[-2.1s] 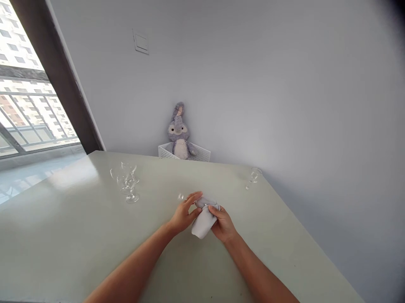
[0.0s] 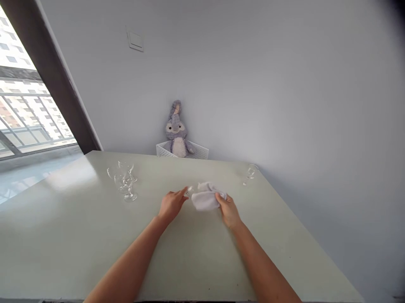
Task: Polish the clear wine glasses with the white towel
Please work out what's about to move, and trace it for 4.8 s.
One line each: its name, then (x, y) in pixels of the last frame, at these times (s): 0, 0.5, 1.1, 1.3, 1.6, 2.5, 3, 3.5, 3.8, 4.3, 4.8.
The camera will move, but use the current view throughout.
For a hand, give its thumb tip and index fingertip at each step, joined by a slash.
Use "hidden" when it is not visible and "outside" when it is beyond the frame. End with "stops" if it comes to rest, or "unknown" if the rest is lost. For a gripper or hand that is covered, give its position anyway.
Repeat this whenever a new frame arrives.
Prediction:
white towel: (206, 198) (198, 202) (214, 214) (201, 208) (209, 210) (222, 192) (201, 221) (216, 222) (227, 187) (187, 216) (198, 211)
clear wine glass: (192, 192) (200, 198) (205, 199) (203, 193) (212, 190) (193, 194) (189, 204) (197, 233) (184, 194) (165, 183) (212, 192)
left hand: (186, 196)/(188, 188) (199, 210)/(199, 211) (199, 206)/(202, 200) (197, 205)/(201, 196) (202, 207)/(205, 197) (191, 199)/(191, 186) (196, 206)/(204, 197) (196, 228)/(212, 235) (179, 188)/(191, 185) (174, 185)/(164, 176) (206, 212)/(196, 189)
right hand: (217, 194)/(213, 193) (200, 206)/(197, 198) (222, 192)/(210, 200) (205, 201)/(198, 200) (209, 198)/(205, 203) (212, 200)/(212, 197) (205, 209)/(202, 216) (225, 228)/(233, 236) (219, 200)/(215, 199) (190, 232)/(190, 225) (200, 191)/(199, 191)

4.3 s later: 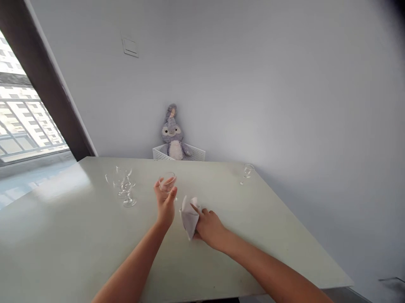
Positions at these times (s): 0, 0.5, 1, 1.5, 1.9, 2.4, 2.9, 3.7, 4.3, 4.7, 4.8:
white towel: (189, 217) (199, 212) (196, 223) (193, 215) (190, 208) (187, 199) (220, 212) (194, 215) (196, 211) (198, 211) (201, 210)
clear wine glass: (168, 185) (212, 192) (236, 173) stops
clear wine glass: (127, 193) (127, 193) (127, 193) (127, 193) (127, 193) (130, 190) (167, 185) (188, 202) (189, 201) (194, 204) (198, 204)
left hand: (175, 187)/(165, 179) (208, 212)/(197, 190) (202, 207)/(205, 207) (165, 192)/(164, 189) (124, 197)/(127, 198) (116, 194)/(129, 190) (160, 185)/(166, 186) (192, 198)/(196, 197) (192, 199)/(195, 193) (193, 200)/(196, 196) (193, 200)/(194, 193)
right hand: (193, 234)/(192, 226) (200, 192)/(199, 192) (231, 180)/(230, 182) (224, 188)/(222, 192) (188, 224)/(193, 222) (193, 211)/(194, 212) (220, 194)/(221, 201) (198, 213)/(195, 212) (199, 213)/(195, 213) (195, 212)/(196, 215) (200, 205)/(199, 208)

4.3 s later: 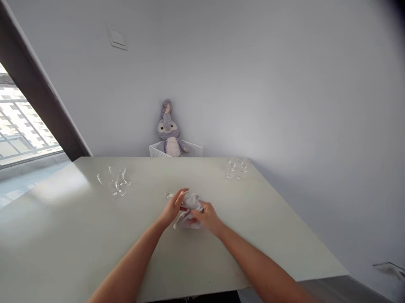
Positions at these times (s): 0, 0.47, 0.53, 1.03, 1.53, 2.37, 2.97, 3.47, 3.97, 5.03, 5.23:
white towel: (190, 209) (193, 209) (195, 207) (200, 210) (210, 185) (200, 208) (194, 212) (182, 214) stops
clear wine glass: (183, 199) (188, 201) (192, 201) (198, 205) (185, 189) (198, 192) (187, 196) (152, 184) (222, 183) (245, 178) (245, 178)
left hand: (186, 196)/(190, 190) (188, 197)/(191, 193) (188, 197)/(188, 190) (191, 208)/(192, 207) (184, 199)/(186, 199) (196, 207)/(198, 204) (193, 198)/(186, 188) (160, 186)/(144, 180) (202, 208)/(194, 190) (105, 190)/(113, 185) (104, 189)/(115, 184)
right hand: (194, 210)/(190, 210) (190, 209)/(191, 212) (195, 202)/(194, 205) (204, 214)/(201, 211) (202, 200)/(203, 189) (200, 200)/(194, 204) (195, 208)/(190, 207) (193, 213)/(194, 202) (214, 189)/(213, 188) (251, 187)/(253, 188) (222, 193)/(222, 197)

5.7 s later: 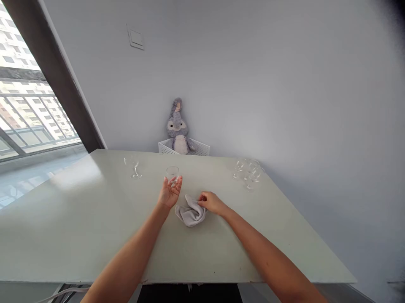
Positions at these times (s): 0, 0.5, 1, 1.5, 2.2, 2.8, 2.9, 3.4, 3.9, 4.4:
white towel: (191, 212) (204, 203) (208, 202) (204, 206) (200, 208) (209, 206) (213, 211) (211, 203) (224, 193) (213, 187)
clear wine glass: (173, 177) (182, 177) (199, 184) (198, 192) (199, 196) (207, 196) (208, 201) (207, 194) (211, 196) (208, 197)
left hand: (166, 177)/(173, 178) (175, 179)/(180, 178) (194, 188)/(195, 180) (201, 197)/(203, 187) (196, 190)/(200, 187) (199, 201)/(198, 202) (202, 204)/(198, 212) (198, 198)/(202, 193) (202, 199)/(198, 208) (203, 204)/(202, 206)
right hand: (198, 203)/(199, 202) (219, 189)/(223, 188) (214, 192)/(210, 184) (202, 207)/(199, 204) (198, 208)/(196, 205) (210, 207)/(207, 206) (214, 211)/(212, 212) (210, 201)/(206, 202) (226, 195)/(220, 195) (211, 192)/(207, 193)

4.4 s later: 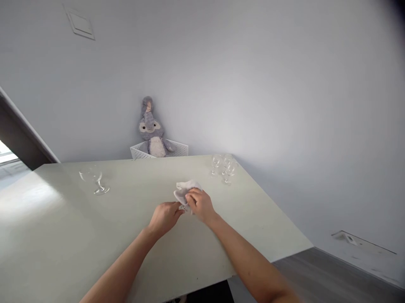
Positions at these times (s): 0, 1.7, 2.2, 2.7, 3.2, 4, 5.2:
white towel: (186, 192) (173, 208) (171, 226) (171, 226) (171, 226) (167, 223) (180, 223)
clear wine glass: (184, 203) (155, 185) (183, 203) (220, 173) stops
left hand: (181, 210)/(182, 212) (158, 189)/(155, 183) (189, 212)/(182, 191) (164, 192)/(164, 187) (155, 199)/(161, 192) (152, 199)/(153, 200) (160, 222)/(165, 222)
right hand: (188, 196)/(184, 197) (175, 212)/(174, 212) (188, 198)/(187, 198) (215, 179)/(214, 183) (215, 189)/(214, 188) (194, 208)/(191, 207) (209, 204)/(204, 207)

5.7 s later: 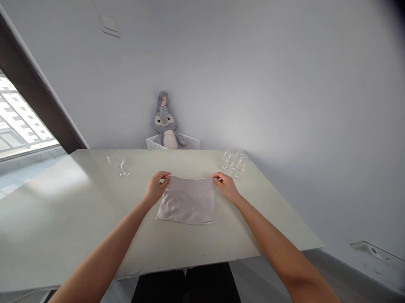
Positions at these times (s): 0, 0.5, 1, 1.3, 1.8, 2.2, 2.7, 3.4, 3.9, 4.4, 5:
white towel: (187, 199) (184, 208) (178, 209) (181, 208) (194, 191) (182, 193) (182, 199) (183, 199) (187, 195) (188, 194) (188, 200)
clear wine glass: (118, 165) (118, 165) (118, 165) (117, 165) (150, 165) (173, 180) (174, 181) (176, 183) (178, 184) (179, 181) (176, 183)
left hand: (168, 178)/(171, 177) (157, 212)/(164, 212) (128, 181)/(126, 177) (103, 168)/(113, 170) (146, 164)/(145, 162) (178, 181)/(175, 173) (184, 186)/(178, 175) (184, 187)/(178, 176) (183, 185)/(180, 173) (183, 187)/(183, 174) (181, 185)/(184, 177)
right hand: (216, 180)/(211, 180) (209, 214)/(203, 219) (195, 214)/(186, 213) (179, 224)/(172, 215) (195, 183)/(194, 187) (189, 180)/(182, 180) (185, 184)/(187, 181) (185, 185)/(186, 183) (192, 179)/(189, 179) (191, 180)/(184, 184) (187, 186)/(183, 190)

